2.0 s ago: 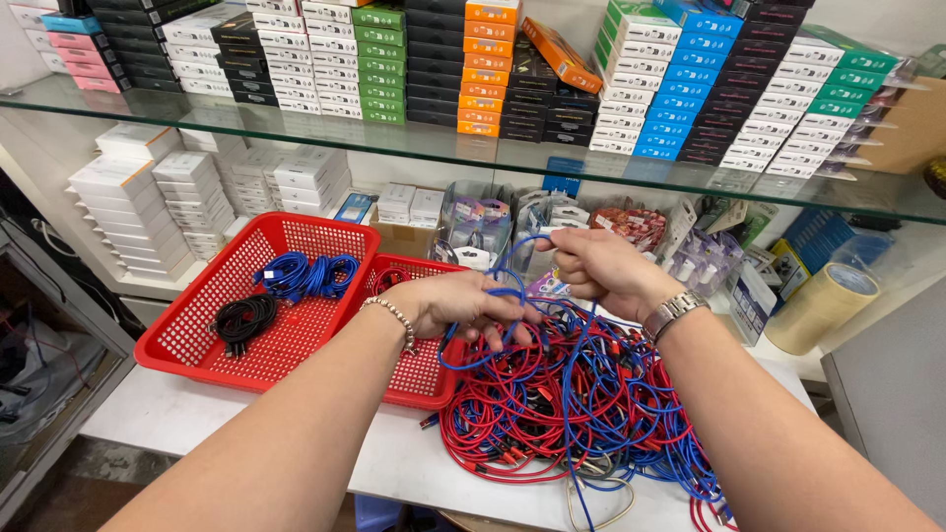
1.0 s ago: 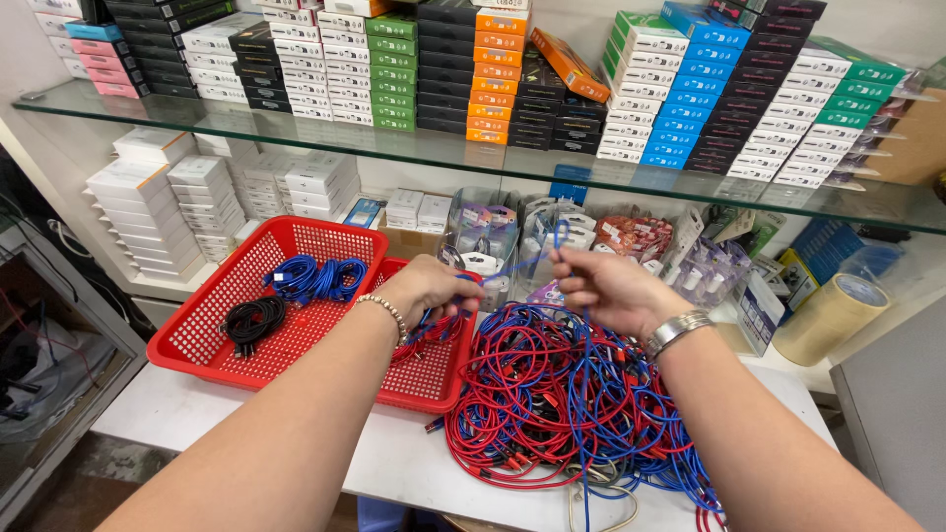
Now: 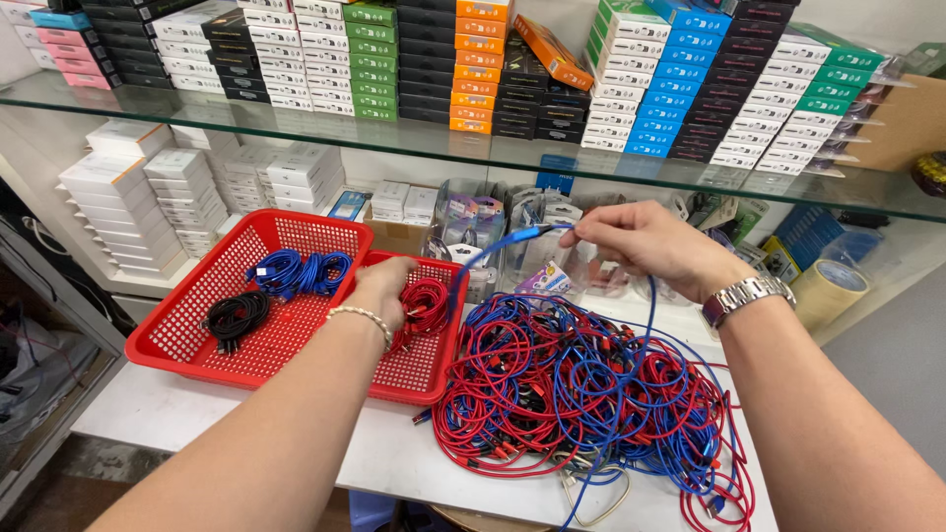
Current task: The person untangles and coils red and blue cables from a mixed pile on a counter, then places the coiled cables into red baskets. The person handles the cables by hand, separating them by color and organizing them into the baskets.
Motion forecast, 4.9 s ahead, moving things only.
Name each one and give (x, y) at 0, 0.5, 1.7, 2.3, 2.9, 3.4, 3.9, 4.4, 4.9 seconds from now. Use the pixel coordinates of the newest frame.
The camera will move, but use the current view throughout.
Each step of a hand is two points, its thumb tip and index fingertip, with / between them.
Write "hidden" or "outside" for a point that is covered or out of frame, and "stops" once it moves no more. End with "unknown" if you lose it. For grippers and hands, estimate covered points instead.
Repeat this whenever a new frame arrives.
blue braided cable: (520, 236) (510, 191) (519, 226) (509, 296) (542, 263) (514, 280) (562, 244) (514, 279) (521, 238)
left hand: (408, 265)/(385, 268) (431, 179)/(448, 196) (498, 213)/(501, 230) (517, 246)/(529, 258) (540, 210)/(561, 229) (541, 246)/(565, 268) (566, 177)/(591, 203) (529, 250)/(531, 293) (526, 187)/(542, 204)
right hand: (579, 229)/(562, 248) (580, 220)/(557, 238) (606, 233)/(593, 245) (526, 303)/(502, 328) (594, 268)/(589, 279) (556, 255)/(533, 281) (570, 267)/(558, 277) (597, 242)/(589, 259) (518, 312)/(496, 324)

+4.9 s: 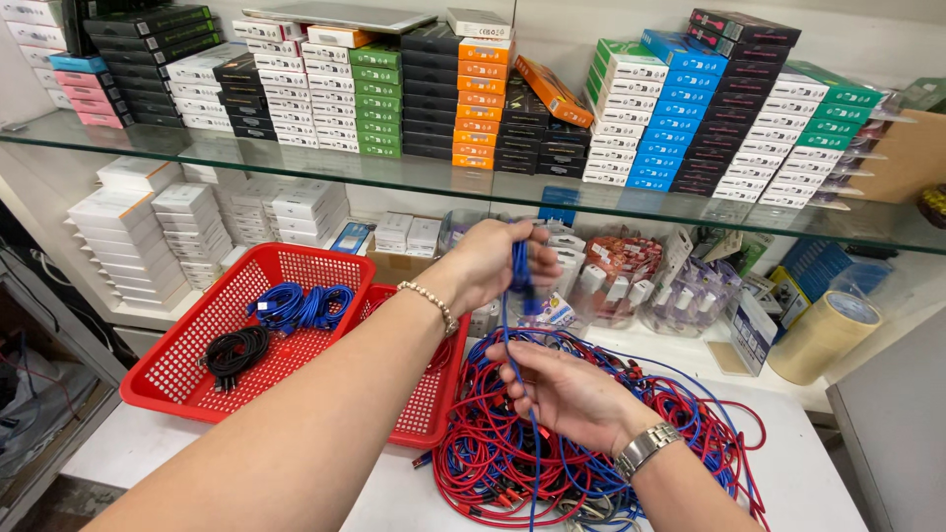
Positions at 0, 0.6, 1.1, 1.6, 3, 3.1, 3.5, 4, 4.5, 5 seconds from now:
blue braided cable: (522, 273) (562, 277) (517, 334) (557, 295) (567, 313) (560, 303) (540, 318) (507, 299) (389, 289) (295, 324)
left hand: (526, 223)/(543, 239) (563, 232)/(567, 258) (523, 305)/(505, 337) (561, 251)/(553, 271) (547, 302)/(555, 307) (544, 291)/(547, 296) (534, 310)/(530, 317) (507, 306)/(487, 283) (376, 294)/(381, 290) (285, 329)/(283, 326)
right hand: (519, 348)/(497, 360) (608, 295)/(592, 300) (547, 323)/(535, 339) (583, 277)/(562, 280) (588, 297)/(567, 301) (590, 305)/(564, 308) (552, 321)/(549, 289) (527, 304)/(521, 296) (414, 282)/(412, 275) (328, 293)/(337, 291)

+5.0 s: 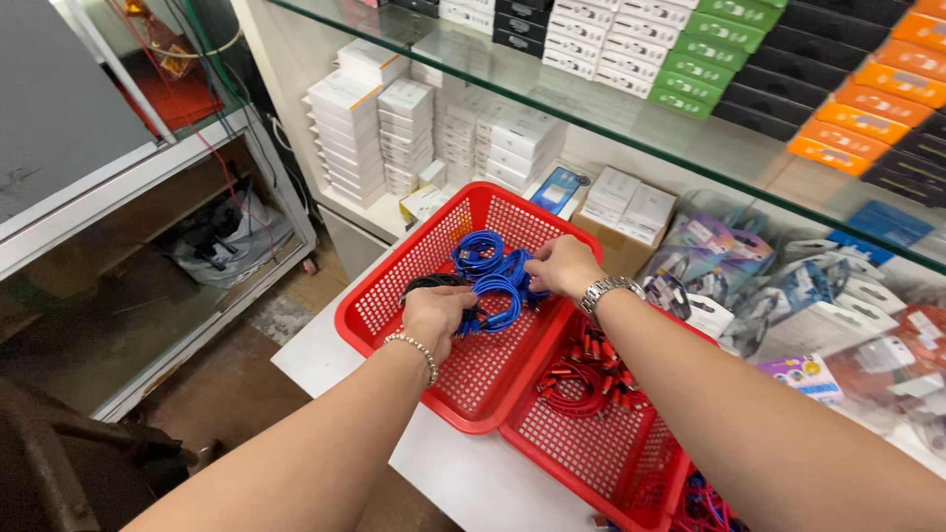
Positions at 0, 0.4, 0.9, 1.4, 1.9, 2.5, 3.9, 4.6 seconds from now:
blue braided cable: (492, 304) (495, 317) (497, 328) (506, 330) (515, 318) (512, 348) stops
coiled blue cable: (520, 275) (524, 276) (508, 290) (535, 273) (539, 274) (547, 304) stops
red braided cable: hidden hidden hidden hidden hidden hidden (849, 331) (725, 428)
left hand: (474, 298)/(471, 291) (481, 312)/(474, 305) (472, 325)/(462, 318) (482, 324)/(494, 327) (490, 312)/(465, 304) (745, 358)/(742, 351) outside (742, 432)/(731, 430)
right hand: (529, 268)/(535, 265) (524, 260)/(529, 253) (521, 287)/(510, 275) (535, 305)/(523, 300) (557, 276)/(557, 280) (747, 391)/(733, 400) outside (809, 519)/(787, 516)

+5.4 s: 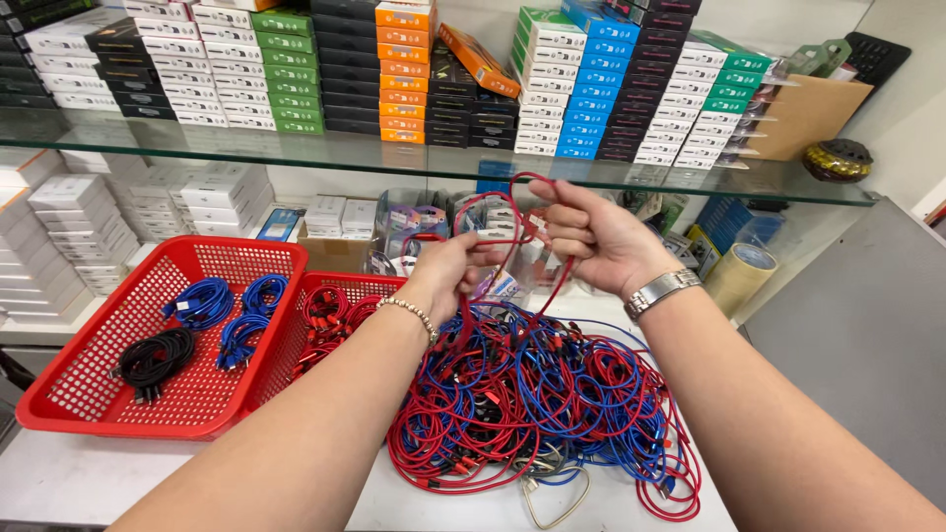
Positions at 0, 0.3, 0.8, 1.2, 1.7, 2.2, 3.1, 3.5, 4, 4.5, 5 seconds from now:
red braided cable: (510, 229) (505, 236) (498, 275) (502, 247) (486, 224) (477, 221) (512, 234) (505, 267) (517, 231) (535, 264) (516, 278)
left hand: (477, 235)/(491, 246) (418, 237)/(431, 243) (485, 239)/(490, 246) (485, 213)/(498, 247) (456, 221)/(460, 250) (482, 141)/(505, 148) (533, 172)/(562, 191) (508, 257)/(511, 295) (527, 174)/(551, 188) (541, 214)/(550, 238) (512, 263)/(505, 293)
right hand: (564, 179)/(538, 187) (647, 211)/(637, 223) (551, 258)/(532, 285) (532, 289)/(547, 257) (579, 221)/(564, 237) (453, 320)/(453, 348) (501, 308)/(472, 319) (606, 229)/(594, 245) (491, 318)/(474, 345) (600, 245)/(588, 258) (569, 273)/(551, 288)

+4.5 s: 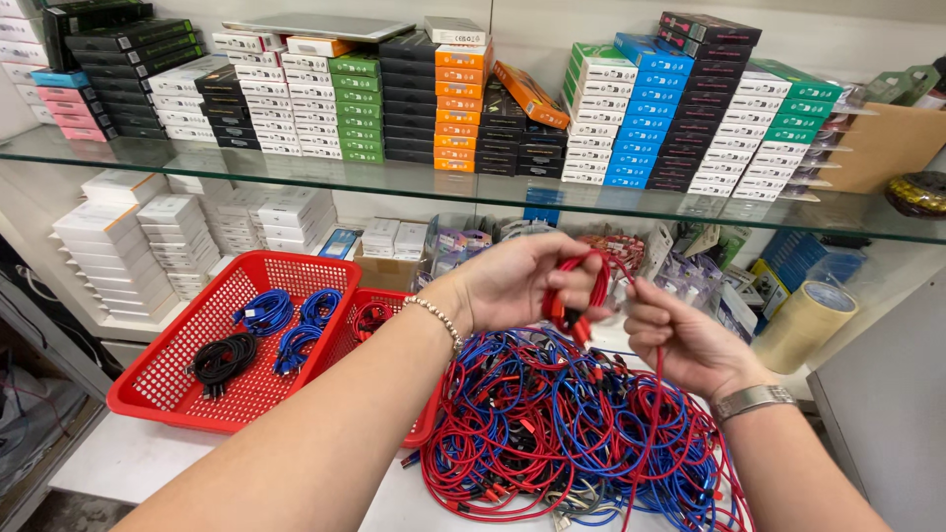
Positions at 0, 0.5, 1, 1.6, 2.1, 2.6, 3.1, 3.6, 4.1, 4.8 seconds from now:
red braided cable: (576, 293) (559, 304) (567, 268) (570, 303) (519, 257) (519, 261) (530, 311) (536, 306) (567, 317) (455, 317)
left hand: (584, 244)/(591, 268) (554, 290)/(546, 319) (572, 219)/(594, 235) (584, 252)/(583, 291) (545, 260)/(524, 268) (529, 246)/(520, 281) (569, 264)/(566, 308) (543, 246)/(528, 280) (571, 281)/(560, 295) (434, 302)/(433, 313)
right hand: (646, 276)/(632, 289) (611, 303)/(591, 317) (551, 327)/(529, 335) (633, 280)/(630, 295) (525, 311)/(513, 317) (544, 298)/(539, 275) (559, 305)/(549, 281) (551, 307)/(539, 300) (579, 311)/(576, 309) (483, 316)/(475, 315)

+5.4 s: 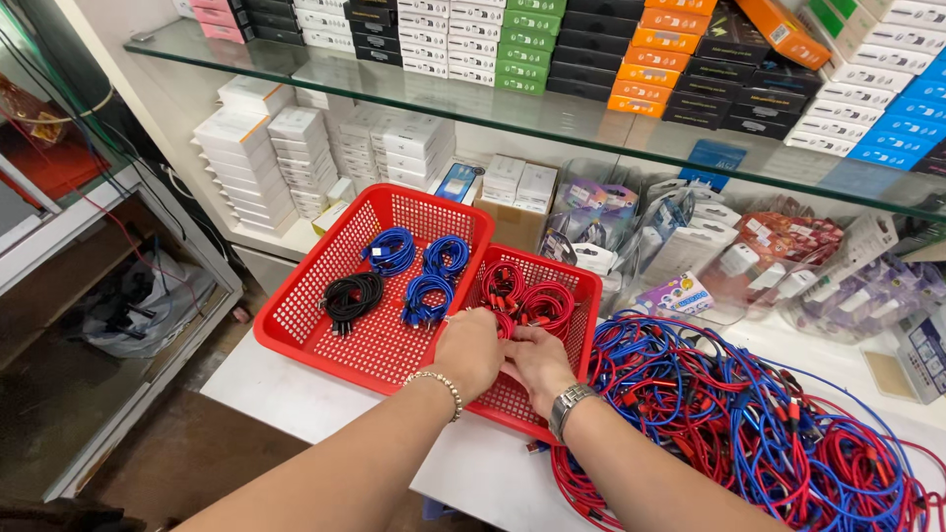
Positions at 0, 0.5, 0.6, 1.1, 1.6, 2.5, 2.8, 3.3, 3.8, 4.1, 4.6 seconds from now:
red braided cable: (500, 324) (508, 326) (523, 324) (505, 350) stops
blue braided cable: hidden hidden hidden (678, 340) (772, 386) (738, 322) (775, 326) (864, 338) (840, 329) (828, 331) (846, 356)
left hand: (493, 349)/(487, 334) (496, 343)/(486, 332) (518, 332)/(501, 325) (670, 342)/(663, 340) (745, 368)/(745, 364) (783, 216)/(812, 238) (675, 286)/(675, 308) (751, 335)/(753, 302) (887, 324)/(862, 329) (826, 376)/(797, 314) (821, 349)/(778, 331)
right hand: (501, 341)/(509, 329) (514, 344)/(511, 341) (525, 334)/(516, 340) (682, 344)/(668, 353) (783, 417)/(789, 419) (780, 387)/(794, 366) (937, 308)/(938, 308) outside (814, 340)/(796, 350) (910, 301)/(854, 314) (921, 317)/(867, 331)

